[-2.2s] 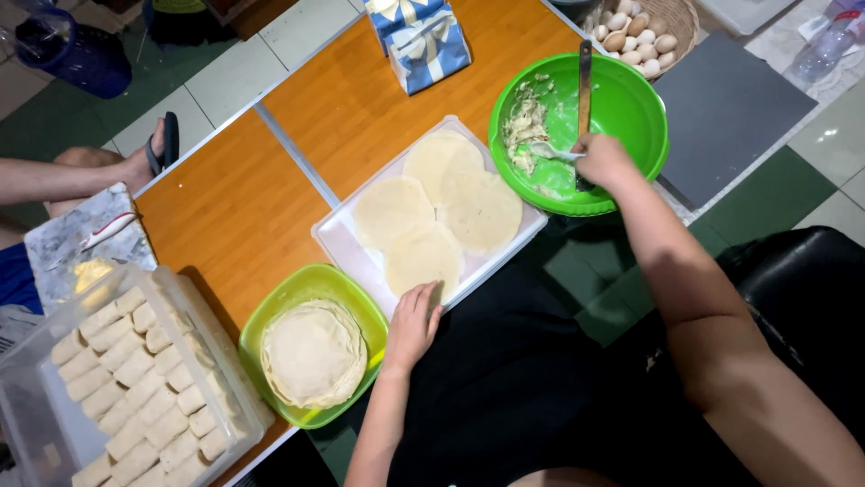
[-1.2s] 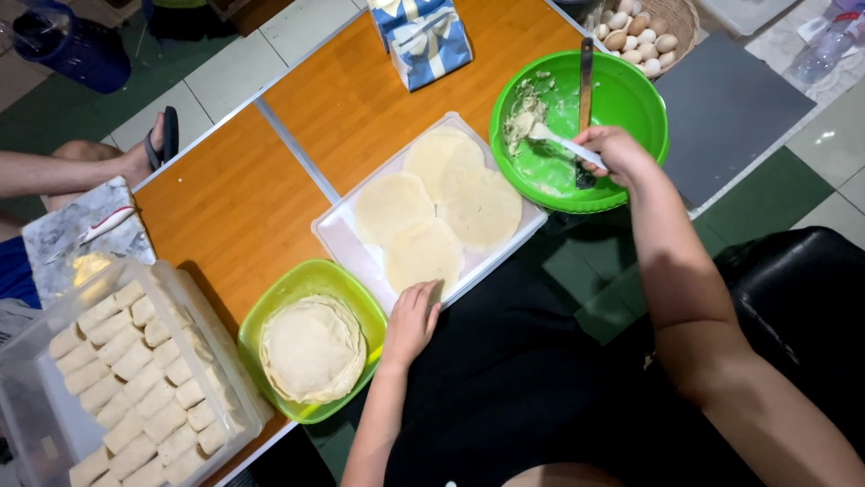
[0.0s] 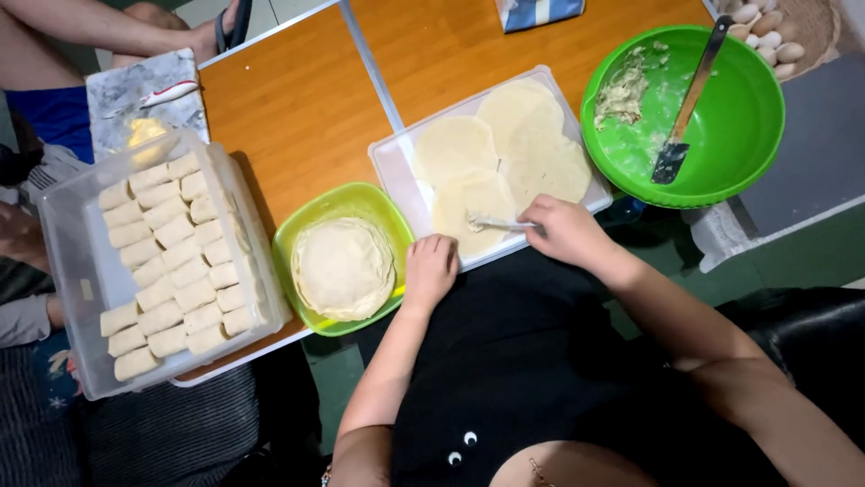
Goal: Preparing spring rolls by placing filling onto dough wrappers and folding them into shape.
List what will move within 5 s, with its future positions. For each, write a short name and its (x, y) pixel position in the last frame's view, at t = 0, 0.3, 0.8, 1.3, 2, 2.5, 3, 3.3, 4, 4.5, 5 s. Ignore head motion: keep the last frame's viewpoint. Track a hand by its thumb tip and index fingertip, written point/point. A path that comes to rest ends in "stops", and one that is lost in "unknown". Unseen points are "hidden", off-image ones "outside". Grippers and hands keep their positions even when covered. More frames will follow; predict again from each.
metal spoon: (500, 223) (499, 226) (496, 224) (544, 169) (630, 118) (626, 123) (642, 132) (624, 145) (670, 122) (605, 176) (574, 192)
dollop of pale filling: hidden hidden hidden hidden hidden hidden (606, 130) (606, 136) (641, 104) (576, 163) (557, 187)
right hand: (527, 232)/(522, 224) (525, 234)/(520, 226) (518, 233)/(514, 225) (571, 187)/(569, 168) (642, 134)/(642, 130) (644, 138)/(642, 129) (658, 144)/(658, 135) (642, 153)/(641, 147) (691, 130)/(681, 130) (619, 193)/(618, 182) (596, 212)/(590, 204)

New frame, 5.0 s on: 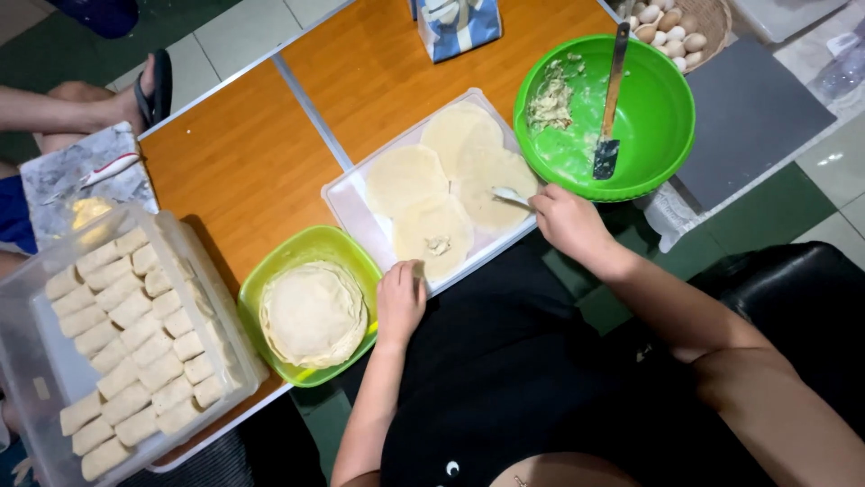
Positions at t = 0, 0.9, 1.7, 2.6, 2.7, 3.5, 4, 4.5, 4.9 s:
metal spoon: (516, 199) hidden hidden (590, 114) (606, 101) (585, 97) (576, 102) (578, 109) (586, 115)
black spatula with wooden handle: (611, 101) (614, 98) (646, 121) (628, 118) stops
right hand: (540, 214)/(532, 207) (601, 116)/(604, 116) (602, 103)/(606, 103) (598, 105)/(608, 101) (619, 98)/(631, 83) (606, 99)/(599, 94) (608, 112)/(596, 102) (607, 116)/(593, 112) (603, 128)/(599, 120)

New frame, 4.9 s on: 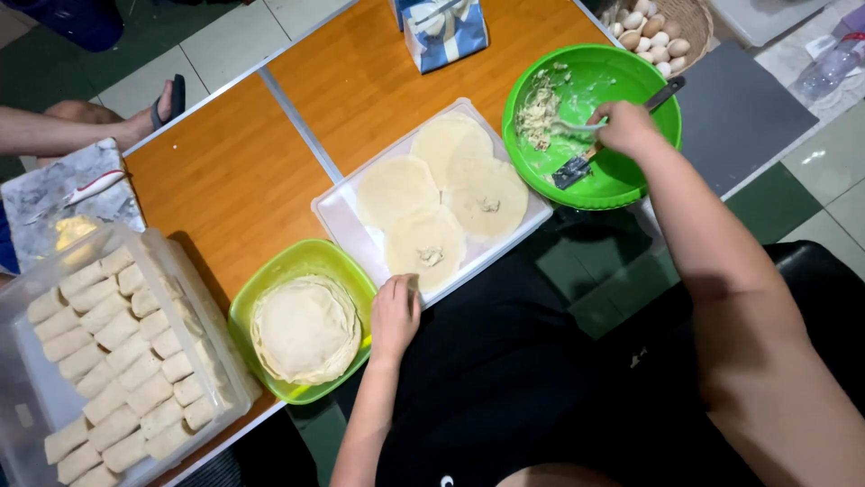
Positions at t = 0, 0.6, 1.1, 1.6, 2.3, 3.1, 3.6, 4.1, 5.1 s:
metal spoon: (574, 127) (566, 131) (568, 132) (572, 129) (554, 138) (552, 139) (554, 140) (551, 153) (548, 157)
right hand: (592, 140)/(588, 132) (577, 135)/(573, 127) (592, 136)/(581, 130) (595, 138)/(588, 127) (571, 140)/(567, 138) (567, 141)/(567, 134) (579, 145)/(570, 138) (568, 155)/(566, 156) (564, 165)/(559, 155)

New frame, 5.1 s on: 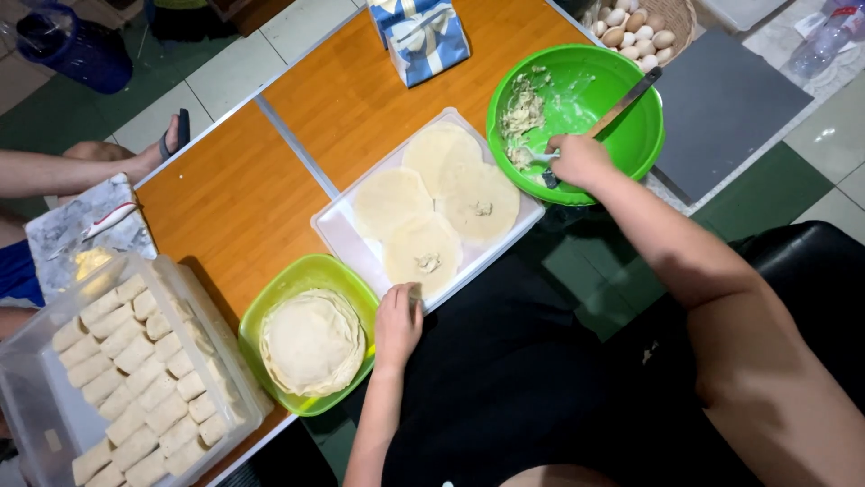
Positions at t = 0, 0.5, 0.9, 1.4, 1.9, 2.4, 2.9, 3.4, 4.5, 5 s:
metal spoon: (539, 157) (554, 143) (537, 128) (425, 202) (412, 211) (443, 171) (551, 129) (546, 137) (540, 152) (551, 132)
dollop of pale filling: (519, 157) (525, 132) (511, 122) (404, 206) stops
right hand: (556, 163)/(550, 154) (564, 143)/(559, 143) (556, 135)/(549, 130) (445, 201)/(438, 198) (439, 214)/(430, 206) (471, 181)/(461, 169) (571, 138)/(567, 131) (564, 146)/(556, 140) (553, 157)/(551, 152) (561, 136)/(561, 134)

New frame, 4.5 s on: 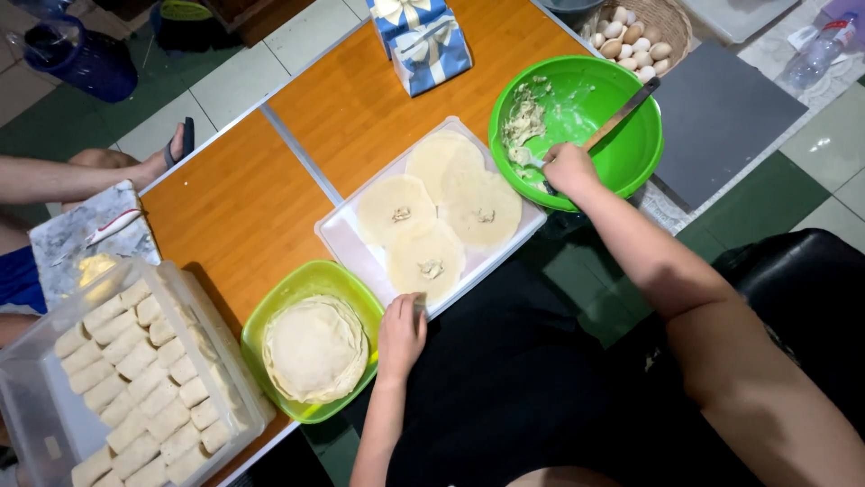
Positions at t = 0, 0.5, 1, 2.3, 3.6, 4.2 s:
metal spoon: (535, 162) (545, 142) (526, 153) (550, 151) (547, 155) (537, 160)
right hand: (548, 166)/(547, 162) (556, 146)/(555, 145) (546, 161)/(541, 156) (559, 161)/(555, 156) (563, 152)/(561, 150) (551, 162)/(550, 160)

